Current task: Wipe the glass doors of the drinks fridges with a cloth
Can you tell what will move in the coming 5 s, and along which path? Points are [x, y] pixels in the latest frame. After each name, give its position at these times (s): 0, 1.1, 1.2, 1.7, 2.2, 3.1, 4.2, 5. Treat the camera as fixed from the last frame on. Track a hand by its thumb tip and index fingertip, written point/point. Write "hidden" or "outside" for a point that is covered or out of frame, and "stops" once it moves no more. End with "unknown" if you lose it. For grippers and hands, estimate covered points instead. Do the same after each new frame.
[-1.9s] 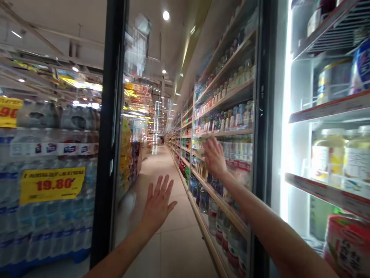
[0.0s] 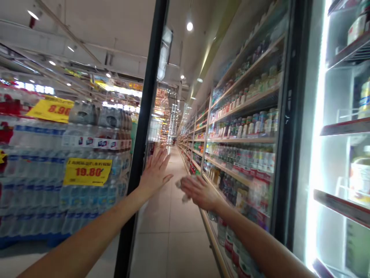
small pale cleaning cloth: [184, 188] [253, 184] [224, 183] [212, 199] [232, 210] [241, 170] [223, 147] [201, 138]
left hand: [171, 173]/[171, 156] [182, 198]/[181, 183] [184, 198]/[182, 183] [194, 211]/[191, 194] [195, 211]/[190, 194] [193, 212]/[191, 195] [225, 163]/[226, 147] [203, 157]/[209, 146]
right hand: [193, 192]/[181, 185] [238, 193]/[247, 182] [220, 196]/[222, 183] [219, 209]/[215, 197] [235, 217]/[235, 205] [242, 179]/[238, 167] [228, 153]/[233, 138] [231, 162]/[235, 150]

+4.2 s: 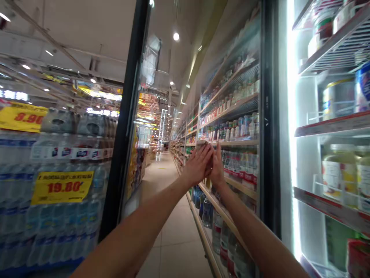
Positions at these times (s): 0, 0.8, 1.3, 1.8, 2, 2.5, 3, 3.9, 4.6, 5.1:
small pale cleaning cloth: [208, 151] [186, 144] [161, 131] [148, 151] [158, 223] [169, 177] [170, 134] [191, 136] [209, 180] [199, 157]
left hand: [212, 168]/[212, 151] [189, 163]/[195, 151] [168, 151]/[171, 138] [149, 169]/[152, 155] [151, 232]/[163, 226] [164, 195]/[173, 184] [173, 153]/[177, 141] [192, 156]/[198, 145] [200, 185]/[209, 180] [196, 171]/[204, 162]
right hand: [213, 157]/[217, 142] [218, 166]/[221, 154] stops

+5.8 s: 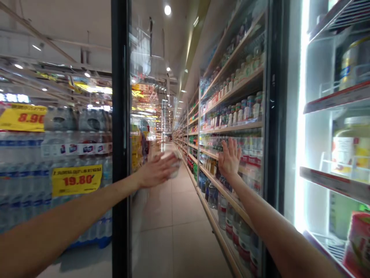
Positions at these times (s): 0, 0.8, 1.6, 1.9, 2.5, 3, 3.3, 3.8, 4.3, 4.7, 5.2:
small pale cleaning cloth: [174, 162] [180, 158] [248, 132] [202, 143] [219, 152] [244, 169] [214, 171] [193, 189] [232, 188] [234, 195] [245, 187]
left hand: [169, 175]/[178, 166] [178, 166]/[183, 151] [173, 154]/[165, 134] [173, 154]/[165, 135] [186, 170]/[179, 149] [189, 184]/[184, 163] [190, 186]/[184, 166] [190, 190]/[184, 170] [190, 200]/[185, 182] unknown
right hand: [220, 153]/[223, 141] [221, 153]/[224, 140] [242, 135]/[248, 127] [210, 148]/[207, 137] [217, 162]/[214, 151] [237, 176]/[240, 162] [211, 183]/[211, 170] [198, 197]/[195, 185] [225, 200]/[229, 188] [222, 206]/[229, 195] [236, 197]/[242, 185]

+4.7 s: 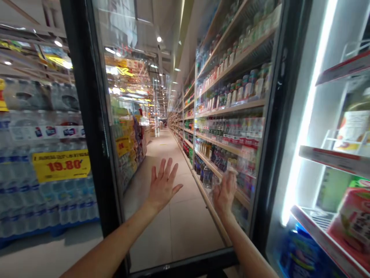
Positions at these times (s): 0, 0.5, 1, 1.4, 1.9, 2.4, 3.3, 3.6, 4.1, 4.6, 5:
small pale cleaning cloth: [228, 175] [240, 167] [215, 157] [218, 153] [216, 156] [220, 141] [257, 107] [204, 104] [175, 102] [130, 66] [131, 74]
right hand: [216, 186]/[223, 176] [230, 177]/[238, 166] [217, 168]/[218, 155] [216, 165]/[216, 152] [221, 162]/[218, 150] [219, 152]/[215, 139] [246, 112]/[253, 100] [206, 118]/[199, 106] [176, 118]/[180, 97] [202, 123]/[209, 105] [204, 122]/[208, 105]

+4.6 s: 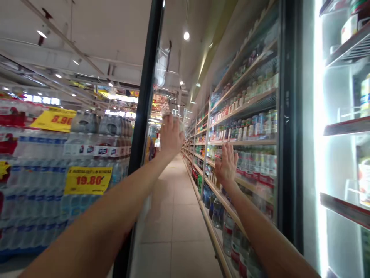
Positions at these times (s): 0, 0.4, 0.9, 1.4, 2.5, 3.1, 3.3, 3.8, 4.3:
small pale cleaning cloth: [169, 117] [168, 122] [161, 146] [179, 185] [194, 136] [217, 189] [204, 134] [212, 156] [200, 181]
left hand: [184, 135]/[180, 122] [182, 139]/[180, 126] [166, 163]/[166, 150] [174, 195]/[185, 188] [198, 157]/[201, 147] [209, 196]/[216, 194] [209, 155]/[212, 145] [210, 173]/[216, 166] [193, 186]/[202, 183]
right hand: [218, 160]/[224, 146] [219, 159]/[224, 145] [219, 159]/[220, 147] [220, 161]/[220, 148] [235, 165]/[239, 152] stops

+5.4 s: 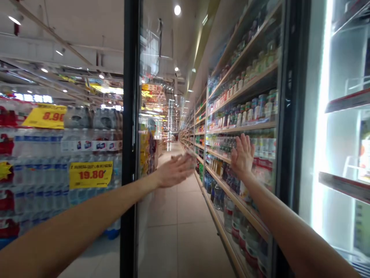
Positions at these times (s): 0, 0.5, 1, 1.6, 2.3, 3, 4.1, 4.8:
small pale cleaning cloth: [190, 161] [206, 167] [193, 134] [215, 139] [209, 157] [254, 174] [249, 191] [235, 186]
left hand: [184, 176]/[194, 169] [197, 178]/[208, 175] [193, 156]/[192, 133] [194, 162]/[189, 143] [194, 168]/[189, 147] [195, 183]/[190, 161] [193, 196]/[189, 175] [192, 194]/[189, 175]
right hand: [232, 150]/[236, 138] [233, 152]/[235, 139] [190, 145]/[189, 131] [214, 152]/[215, 140] [211, 172]/[207, 160] [245, 178]/[251, 165] [239, 201]/[245, 187] [228, 200]/[230, 187]

